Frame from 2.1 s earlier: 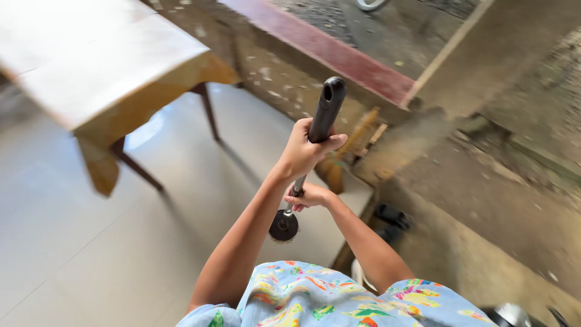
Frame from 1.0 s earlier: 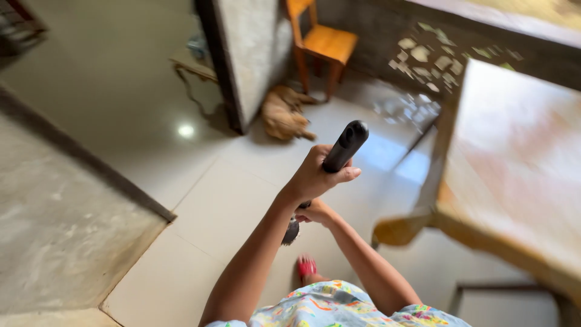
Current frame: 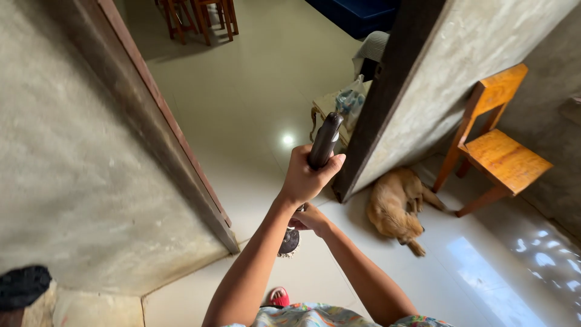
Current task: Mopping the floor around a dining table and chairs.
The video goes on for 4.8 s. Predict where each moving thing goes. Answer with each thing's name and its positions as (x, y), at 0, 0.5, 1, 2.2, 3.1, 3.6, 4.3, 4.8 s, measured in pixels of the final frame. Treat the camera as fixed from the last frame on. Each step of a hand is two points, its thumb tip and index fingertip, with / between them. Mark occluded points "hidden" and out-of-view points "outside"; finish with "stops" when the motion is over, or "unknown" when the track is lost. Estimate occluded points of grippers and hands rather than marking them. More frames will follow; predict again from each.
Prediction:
spin mop with black grip and round head: (303, 193) (286, 122) (287, 63) (264, 2) outside outside outside outside
left hand: (342, 157)/(324, 173) (311, 71)/(301, 78) (306, 12)/(298, 20) outside outside outside outside outside
right hand: (285, 212)/(289, 212) (273, 154)/(272, 157) (288, 93)/(279, 96) (267, 22)/(266, 33) outside/(214, 8) outside outside outside

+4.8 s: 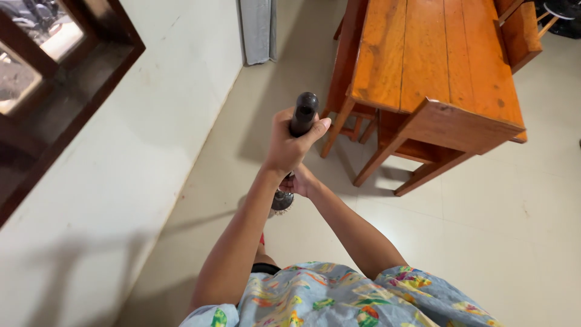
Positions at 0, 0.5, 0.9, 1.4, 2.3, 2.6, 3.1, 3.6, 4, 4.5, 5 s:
spin mop with black grip and round head: (290, 168) (261, 83) (264, 34) outside outside outside outside outside outside outside outside
left hand: (327, 122)/(311, 134) (282, 43)/(269, 51) (276, 2)/(261, 6) outside outside outside outside outside outside outside outside
right hand: (285, 152)/(275, 168) (263, 87)/(257, 93) (267, 44)/(261, 48) (278, 5)/(276, 12) outside outside outside outside outside outside outside

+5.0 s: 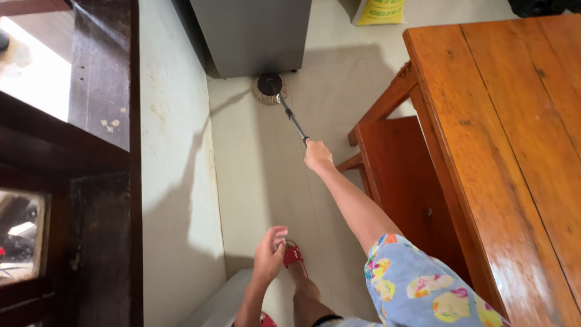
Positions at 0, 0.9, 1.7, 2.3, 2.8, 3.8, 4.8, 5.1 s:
spin mop with black grip and round head: (291, 117) (330, 240) (308, 109) (332, 202) (339, 274) (313, 126) (351, 280) (342, 226)
left hand: (282, 242)/(284, 229) (311, 280)/(316, 267) (272, 240)/(275, 229) (303, 274)/(306, 262) (306, 300)/(311, 286) (272, 253)/(273, 242) (306, 304)/(309, 291) (296, 293)/(298, 279)
right hand: (311, 153)/(308, 141) (355, 291)/(354, 272) (324, 143)/(323, 130) (365, 247)/(355, 228) outside/(368, 307) (331, 162)/(328, 147) outside/(381, 316) (365, 282)/(365, 257)

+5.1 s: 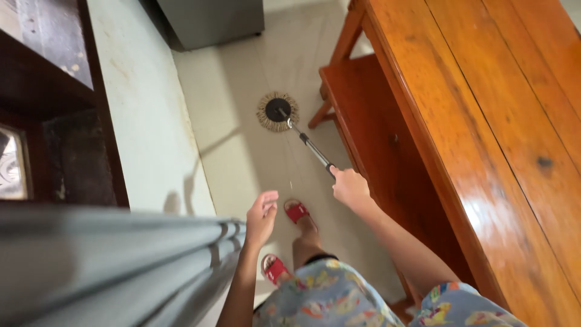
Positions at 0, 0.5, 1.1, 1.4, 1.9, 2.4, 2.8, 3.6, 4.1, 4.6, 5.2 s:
spin mop with black grip and round head: (309, 144) (286, 62) (302, 102) (313, 149) (317, 146) (324, 113) (321, 128) (323, 126) (311, 114) (324, 126) (328, 128)
left hand: (274, 205)/(275, 194) (267, 186)/(266, 177) (300, 184)/(299, 175) (326, 168)/(318, 170) (328, 158)/(330, 164) (340, 132)/(340, 136) (335, 146)/(337, 151) (335, 144)/(337, 148) (322, 132)/(328, 135) (336, 145)/(346, 151) (340, 147)/(351, 152)
right hand: (334, 188)/(333, 168) (311, 94)/(304, 80) (322, 136)/(321, 124) (339, 189)/(333, 178) (339, 180)/(340, 176) (352, 150)/(353, 151) (351, 164)/(346, 156) (352, 160)/(350, 156) (334, 148)/(334, 147) (357, 162)/(353, 149) (364, 164)/(359, 147)

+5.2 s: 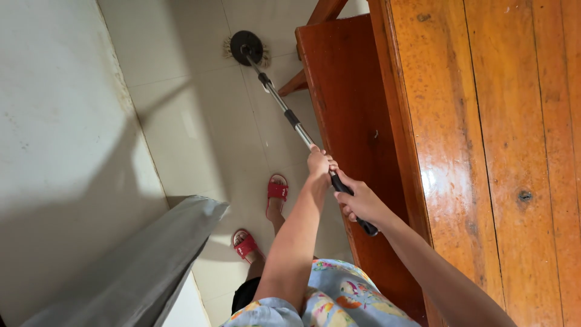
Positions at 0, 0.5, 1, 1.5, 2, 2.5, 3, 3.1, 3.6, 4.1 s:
spin mop with black grip and round head: (298, 126) (287, 111) (285, 106) (293, 128) (256, 77) (255, 72) (238, 51) (243, 59) (235, 44) (249, 71)
left hand: (310, 143)/(323, 151) (297, 127)/(309, 138) (296, 123)/(308, 133) (309, 144)/(324, 151) (270, 97)/(284, 106) (274, 97)/(287, 106) (256, 76)/(268, 86) (264, 86)/(277, 96) (255, 69)/(267, 79) (272, 98)/(285, 106)
right hand: (335, 196)/(333, 167) (319, 178)/(319, 152) (317, 172)/(316, 146) (345, 193)/(339, 165) (293, 133)/(292, 109) (295, 130)/(293, 105) (269, 105)/(271, 80) (280, 115)/(280, 88) (267, 97)/(268, 73) (286, 131)/(287, 104)

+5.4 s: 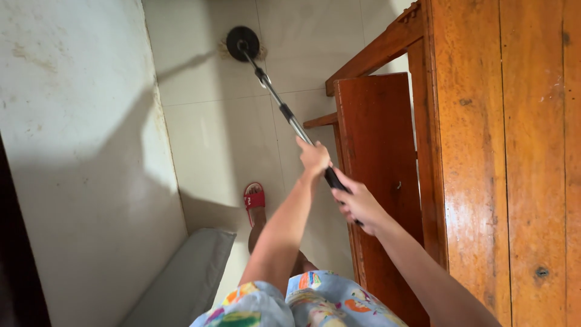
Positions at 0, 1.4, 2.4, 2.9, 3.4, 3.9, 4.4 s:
spin mop with black grip and round head: (293, 122) (307, 150) (232, 86) (224, 110) (269, 258) (259, 307) (210, 254)
long grey curtain: (184, 282) (184, 282) (184, 282) (184, 282) (184, 282) (184, 282) outside
left hand: (319, 143)/(295, 138) (340, 176)/(315, 167) (258, 145)/(256, 134) (257, 195)/(254, 181) (304, 270)/(287, 244) (272, 279)/(269, 253) outside/(153, 325)
right hand: (334, 194)/(334, 166) (359, 231)/(359, 200) (267, 134)/(266, 110) (255, 159)/(256, 133) (321, 313)/(311, 276) outside/(301, 326) (244, 276)/(236, 262)

